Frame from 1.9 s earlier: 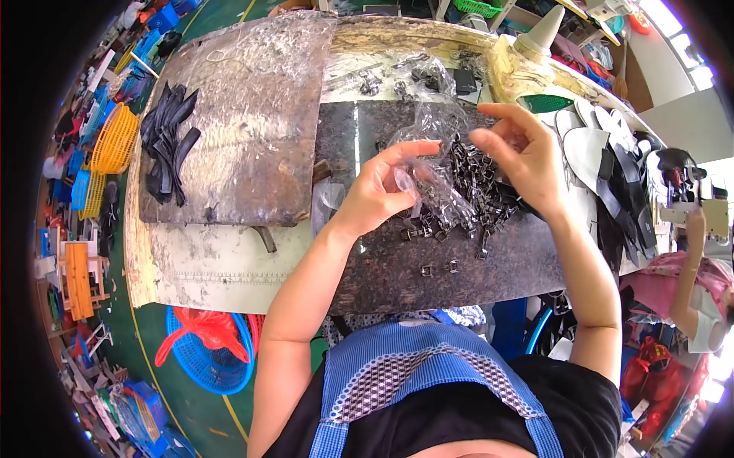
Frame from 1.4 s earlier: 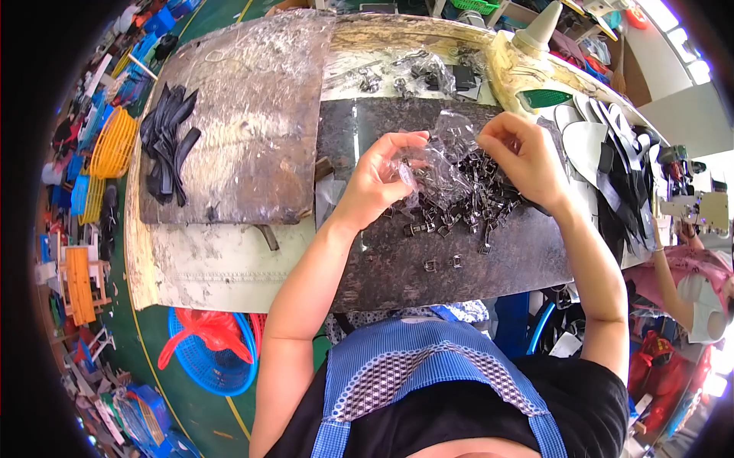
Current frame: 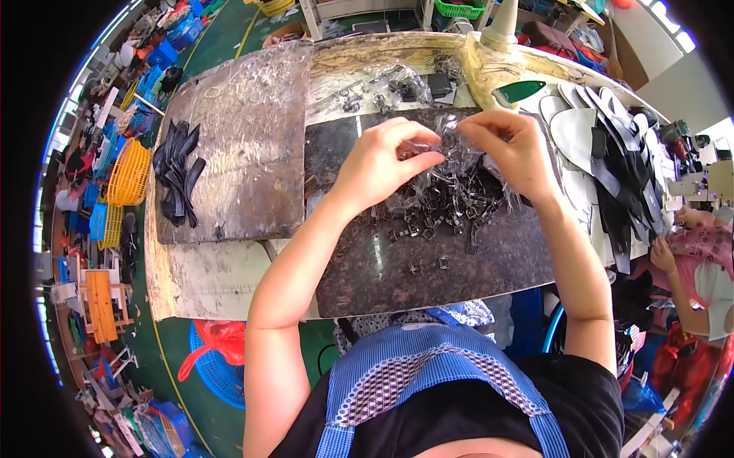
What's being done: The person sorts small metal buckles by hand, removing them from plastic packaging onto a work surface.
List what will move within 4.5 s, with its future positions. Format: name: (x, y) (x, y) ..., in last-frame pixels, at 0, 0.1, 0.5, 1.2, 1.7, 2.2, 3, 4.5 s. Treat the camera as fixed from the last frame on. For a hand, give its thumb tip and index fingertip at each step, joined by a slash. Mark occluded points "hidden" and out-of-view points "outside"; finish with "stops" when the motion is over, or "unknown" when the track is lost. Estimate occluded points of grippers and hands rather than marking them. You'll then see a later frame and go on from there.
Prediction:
clear plastic bag: (495, 172) (503, 181) (491, 197) hidden hidden hidden hidden hidden
clear plastic wrapper: (442, 140) (437, 139) (416, 126) (433, 137) (453, 155) (496, 249) (525, 296) hidden
clear plastic buckle bag: (407, 87) (407, 87) (407, 87) (407, 87) (407, 87) (407, 87) (407, 87) (443, 74)
left hand: (435, 160)/(433, 139) (412, 149)/(415, 122) (400, 129)/(403, 99) (414, 149)/(412, 125) (419, 201)/(408, 190) (428, 243)/(434, 219) (504, 346)/(526, 325) (396, 127)/(396, 104)
right hand: (467, 135)/(466, 130) (472, 130)/(470, 129) (461, 147)/(470, 155) (471, 144)/(478, 141) (486, 136)/(495, 135) (514, 230)/(531, 235) (560, 276)/(555, 274) (464, 91)/(448, 78)

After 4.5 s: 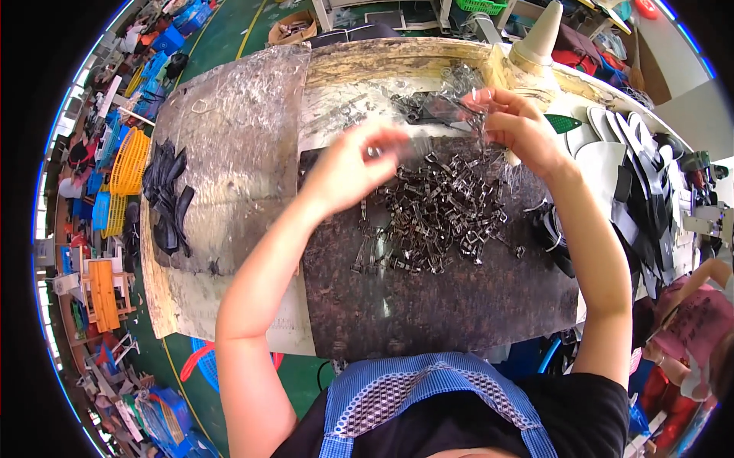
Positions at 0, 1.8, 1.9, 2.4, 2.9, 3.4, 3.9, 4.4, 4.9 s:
clear plastic buckle bag: (461, 101) (436, 113) (434, 124) (539, 196) (514, 127) (509, 157) (490, 196) (495, 142) (523, 181)
crinkled clear plastic bag: hidden hidden hidden hidden (410, 98) (443, 157) (446, 192) (503, 214) (516, 250)
small clump of metal buckles: (348, 132) (348, 132) (348, 132) (348, 132) (348, 132) (348, 132) (350, 118) (409, 136) hidden
left hand: (402, 164)/(403, 134) (385, 89)/(416, 96) (386, 122)/(411, 129) (430, 175)/(424, 180) (404, 99)/(397, 100) (411, 199)/(422, 216) (365, 126)/(349, 111) (396, 134)/(406, 127) (428, 192)/(422, 177)
right hand: (484, 124)/(467, 105) (464, 125)/(456, 137) (454, 135)/(454, 144) (538, 197)/(528, 178) (473, 123)/(484, 120) (473, 159)/(484, 136) (472, 202)/(499, 192) (468, 154)/(485, 122) (469, 189)/(470, 175)

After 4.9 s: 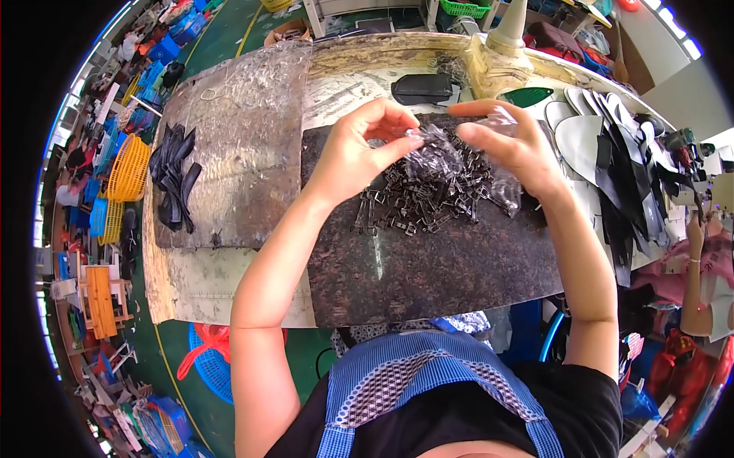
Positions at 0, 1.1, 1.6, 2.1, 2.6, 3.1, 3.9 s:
clear plastic buckle bag: (500, 119) (538, 123) (472, 110) (547, 136) (579, 355) hidden hidden
crinkled clear plastic bag: (505, 189) (494, 185) (472, 187) (515, 189) hidden hidden hidden
thin clear plastic sleeve: hidden (381, 145) (410, 138) (471, 139) (515, 191) (515, 191) hidden
left hand: (421, 142)/(415, 130) (373, 145)/(391, 122) (390, 119)/(400, 120) (414, 98)/(414, 95) (460, 80)/(449, 57) (326, 142)/(327, 123) (302, 346)/(298, 337)
right hand: (455, 132)/(457, 129) (509, 116)/(514, 124) (440, 118)/(438, 116) (524, 126)/(520, 124) (586, 317)/(579, 332) (501, 347)/(505, 339) (560, 330)/(547, 326)

